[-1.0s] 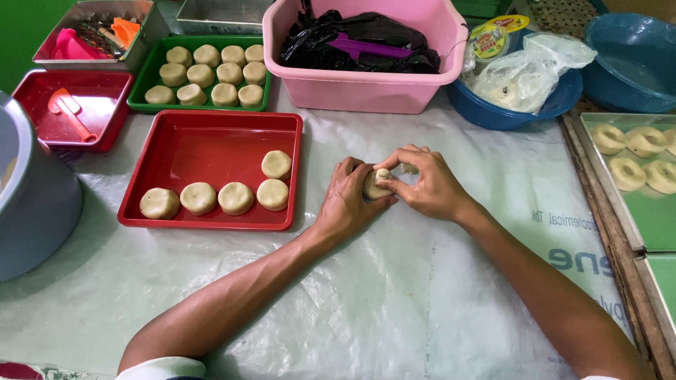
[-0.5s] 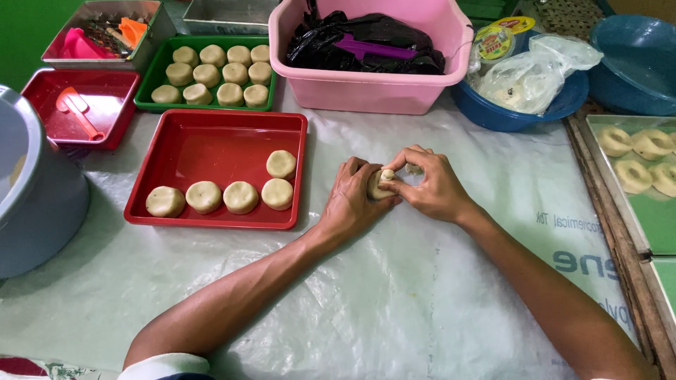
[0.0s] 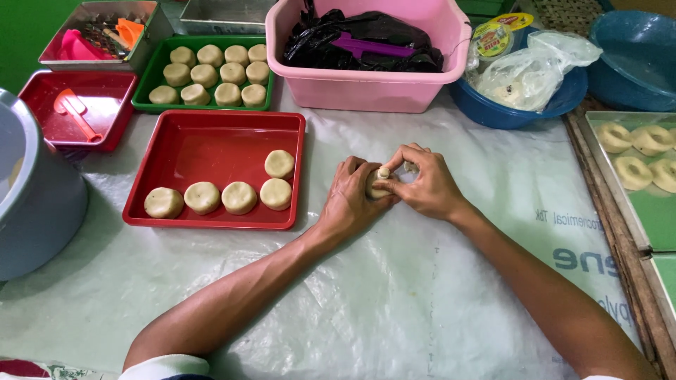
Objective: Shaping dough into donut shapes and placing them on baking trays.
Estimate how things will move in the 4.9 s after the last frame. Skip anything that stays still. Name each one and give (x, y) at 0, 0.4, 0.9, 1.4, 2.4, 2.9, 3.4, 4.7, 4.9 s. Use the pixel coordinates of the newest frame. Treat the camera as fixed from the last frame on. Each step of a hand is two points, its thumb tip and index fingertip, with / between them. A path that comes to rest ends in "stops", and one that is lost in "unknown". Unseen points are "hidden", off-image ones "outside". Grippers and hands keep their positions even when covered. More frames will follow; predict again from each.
pale dough ring: (377, 186) (377, 186) (378, 186) (378, 186) (383, 185) (383, 185) (381, 185) (412, 164) (442, 153)
small white hole-cutter tube: (383, 175) (384, 175) (383, 174) (384, 174) (403, 156) (404, 160) (412, 189) (416, 195) (416, 195)
left hand: (396, 202)/(383, 169) (396, 201)/(382, 169) (396, 201)/(380, 171) (395, 201)/(381, 171) (395, 202)/(377, 180) (393, 201)/(381, 189) (372, 176)/(368, 170) (407, 153)/(389, 130) (428, 132)/(415, 118)
right hand: (376, 186)/(385, 172) (378, 188)/(384, 170) (378, 188)/(378, 172) (376, 189)/(380, 171) (392, 162)/(403, 145) (395, 160)/(400, 149) (401, 175)/(400, 172) (421, 152)/(412, 144) (452, 141)/(442, 131)

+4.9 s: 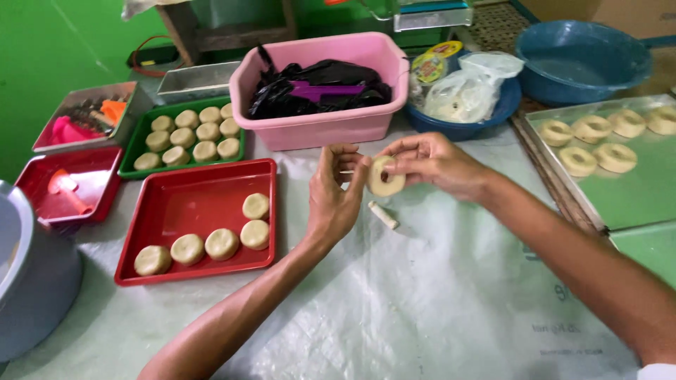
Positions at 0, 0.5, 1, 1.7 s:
pale dough ring: (386, 176) (649, 130) (660, 155) (641, 150)
left hand: (366, 160)/(354, 150) (513, 230)/(518, 218) (614, 289)/(643, 266) (619, 303)/(641, 270)
right hand: (390, 165)/(383, 157) (664, 119)/(652, 116) (672, 145)/(666, 147) (659, 140)/(656, 141)

